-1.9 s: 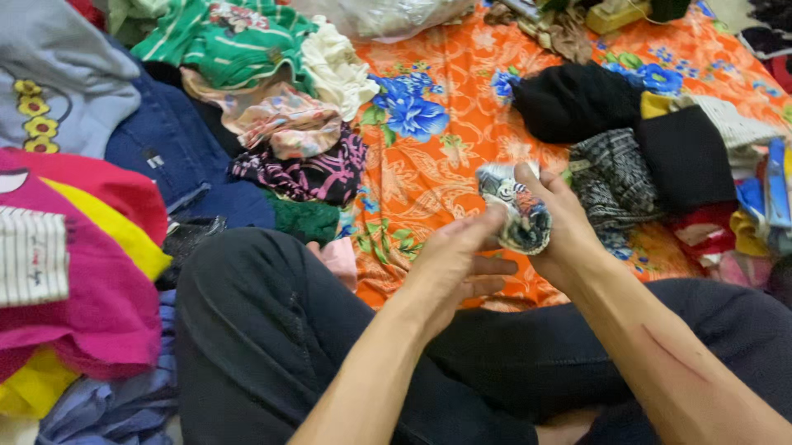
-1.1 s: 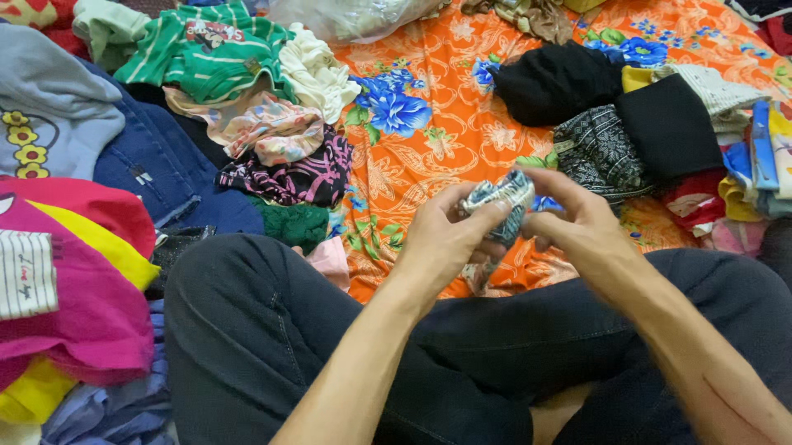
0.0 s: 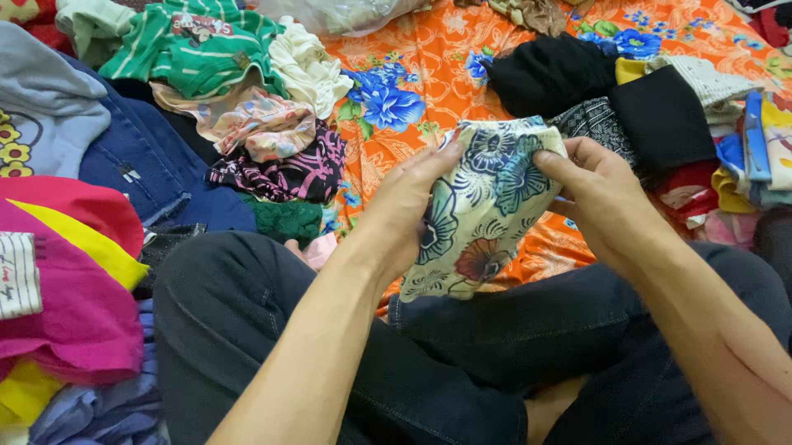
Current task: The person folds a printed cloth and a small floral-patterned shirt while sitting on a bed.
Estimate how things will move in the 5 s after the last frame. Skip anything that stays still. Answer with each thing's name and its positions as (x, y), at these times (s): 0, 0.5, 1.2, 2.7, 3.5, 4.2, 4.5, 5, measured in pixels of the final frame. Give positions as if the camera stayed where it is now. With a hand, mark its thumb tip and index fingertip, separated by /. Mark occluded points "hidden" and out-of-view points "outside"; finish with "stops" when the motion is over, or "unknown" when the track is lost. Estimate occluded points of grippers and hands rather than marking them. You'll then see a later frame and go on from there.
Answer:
white floral-print shorts: (480, 208) (473, 231) (488, 238) (468, 228) (459, 197) (448, 210) (455, 204) (471, 194)
left hand: (459, 150)/(448, 153) (518, 197)/(503, 200) (404, 165)/(397, 160) (494, 164)/(475, 170) (456, 123)/(445, 134) (415, 115)/(405, 130) (428, 107)/(417, 123) (437, 104)/(429, 124)
right hand: (541, 161)/(542, 165) (504, 167)/(501, 187) (545, 160)/(563, 177) (482, 194)/(497, 157) (471, 245)/(488, 237) (479, 242)/(496, 247) (487, 241)/(489, 244) (451, 251)/(489, 239)

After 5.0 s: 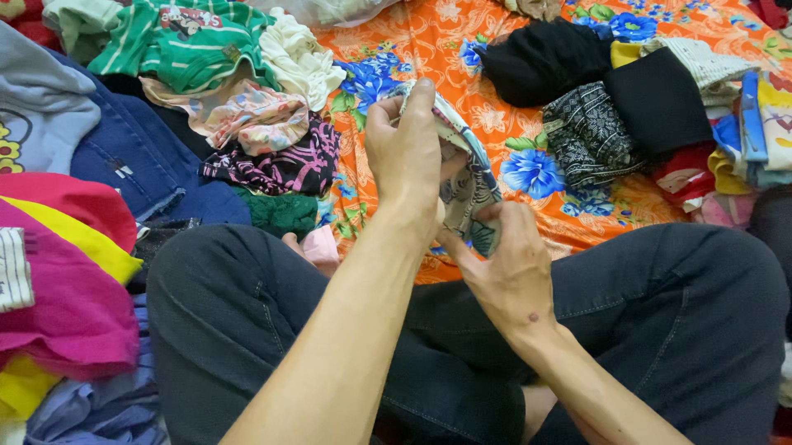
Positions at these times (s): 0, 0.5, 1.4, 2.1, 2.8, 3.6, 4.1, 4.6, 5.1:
white floral-print shorts: (463, 179) (467, 171) (464, 177) (452, 211) (442, 232) (418, 226) (461, 211) (457, 206) (453, 209)
left hand: (425, 87)/(418, 109) (418, 90)/(417, 110) (403, 95)/(401, 119) (372, 140)/(373, 154) (366, 221)/(346, 229) (348, 219)/(346, 216) (449, 208)/(442, 196) (474, 245)/(465, 234) (472, 252)/(471, 238)
right hand: (444, 238)/(482, 225) (462, 224)/(494, 222) (518, 217)/(511, 221) (492, 237)/(508, 197) (474, 279)/(487, 287) (468, 277)/(464, 263) (471, 258)/(472, 254) (477, 258)/(484, 261) (477, 259)/(479, 257)

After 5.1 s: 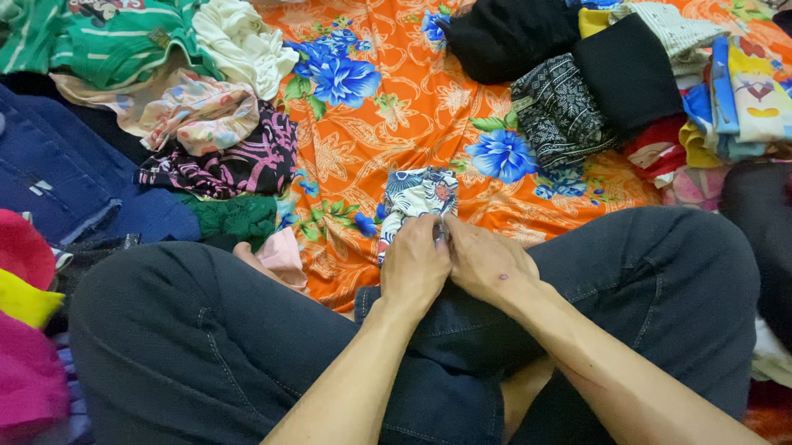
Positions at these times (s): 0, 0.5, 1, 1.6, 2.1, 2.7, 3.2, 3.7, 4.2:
white floral-print shorts: (418, 201) (420, 214) (418, 217) (417, 211) (419, 208) (420, 212) (421, 222) (425, 228) (424, 230)
left hand: (441, 247)/(439, 231) (396, 252)/(404, 241) (388, 271)/(398, 265) (389, 267)/(398, 256) (390, 250)/(403, 235) (393, 251)/(403, 237) (405, 240)/(407, 241) (404, 220)/(401, 225) (401, 217)/(396, 222)
right hand: (446, 254)/(449, 251) (449, 265)/(437, 233) (439, 280)/(434, 231) (445, 264)/(438, 254) (439, 248)/(438, 240) (448, 258)/(442, 238) (443, 265)/(444, 243) (432, 230)/(438, 232) (439, 217)/(447, 223)

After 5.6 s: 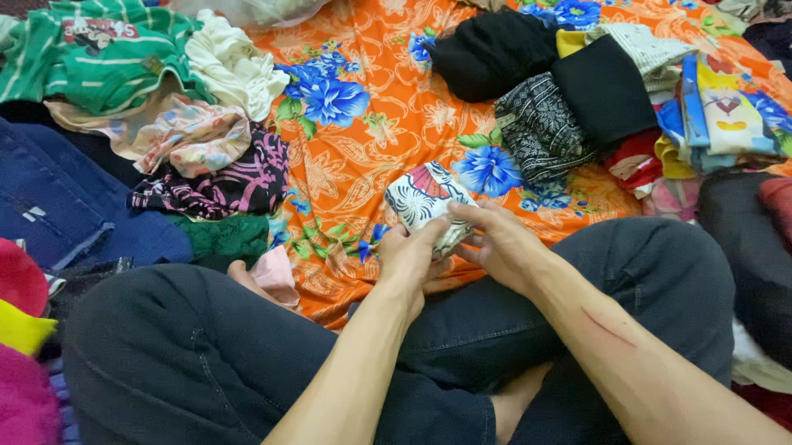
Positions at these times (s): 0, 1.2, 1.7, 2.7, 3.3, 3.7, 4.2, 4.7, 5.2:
white floral-print shorts: (428, 204) (616, 181) (605, 188) stops
black and pink printed garment: (217, 183) (217, 183) (217, 183) (217, 183) (212, 182) (205, 177) (365, 189) (426, 200) (419, 209)
left hand: (454, 222)/(435, 231) (644, 210)/(616, 228) (552, 228)/(541, 259) (290, 240)/(301, 229) (320, 245)/(340, 241) (327, 233)/(347, 231) (353, 229)/(286, 191) (364, 236)/(375, 231) (288, 204)/(283, 196)
right hand: (446, 209)/(455, 210) (616, 204)/(632, 208) (636, 206)/(632, 184) (304, 219)/(313, 216) (196, 222)/(200, 200) (213, 164)/(227, 173) (385, 103)/(362, 141) (449, 136)/(425, 143) (512, 152)/(507, 141)

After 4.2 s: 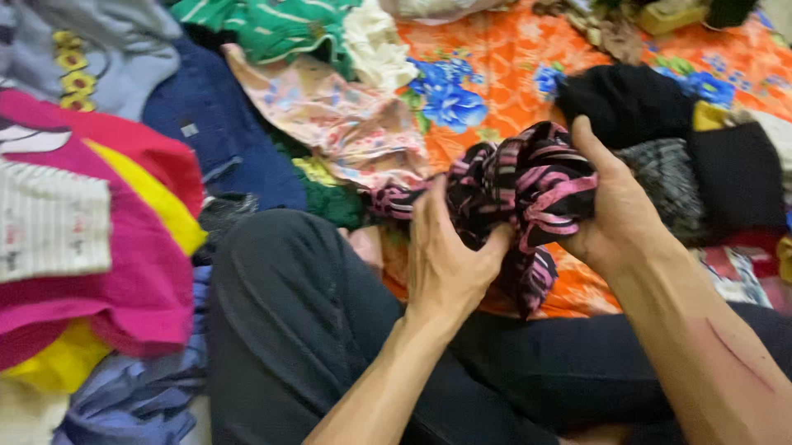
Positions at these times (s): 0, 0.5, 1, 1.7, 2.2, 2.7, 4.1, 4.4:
black and pink printed garment: (507, 198) (554, 224) (547, 231) (569, 221) (549, 249) (557, 243) (546, 262) (546, 262)
left hand: (503, 232)/(443, 178) (490, 241)/(496, 239) (444, 191)/(439, 181) (461, 141)/(463, 168) (447, 188)/(448, 196) (443, 200)/(460, 183) (469, 235)/(470, 218) (468, 229)/(460, 216)
right hand: (575, 123)/(528, 152) (620, 172)/(586, 172) (665, 204)/(667, 192) (673, 180)/(629, 204) (671, 231)/(656, 210) (714, 229)/(692, 192) (661, 257)/(653, 240) (639, 239)/(654, 256)

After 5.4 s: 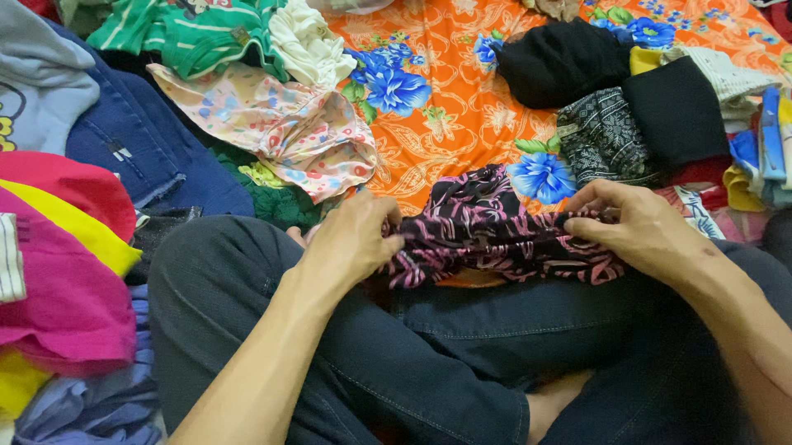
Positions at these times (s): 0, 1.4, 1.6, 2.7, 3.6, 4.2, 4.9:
left hand: (396, 244)/(395, 234) (384, 229)/(387, 215) (429, 250)/(410, 239) (413, 202)/(406, 220) (366, 220)/(368, 205) (386, 221)/(405, 221) (417, 224)/(408, 220)
right hand: (570, 231)/(564, 225) (565, 237)/(575, 233) (579, 229)/(572, 231) (548, 216)/(573, 241) (580, 205)/(592, 196) (592, 238)/(570, 212) (550, 218)/(538, 204)

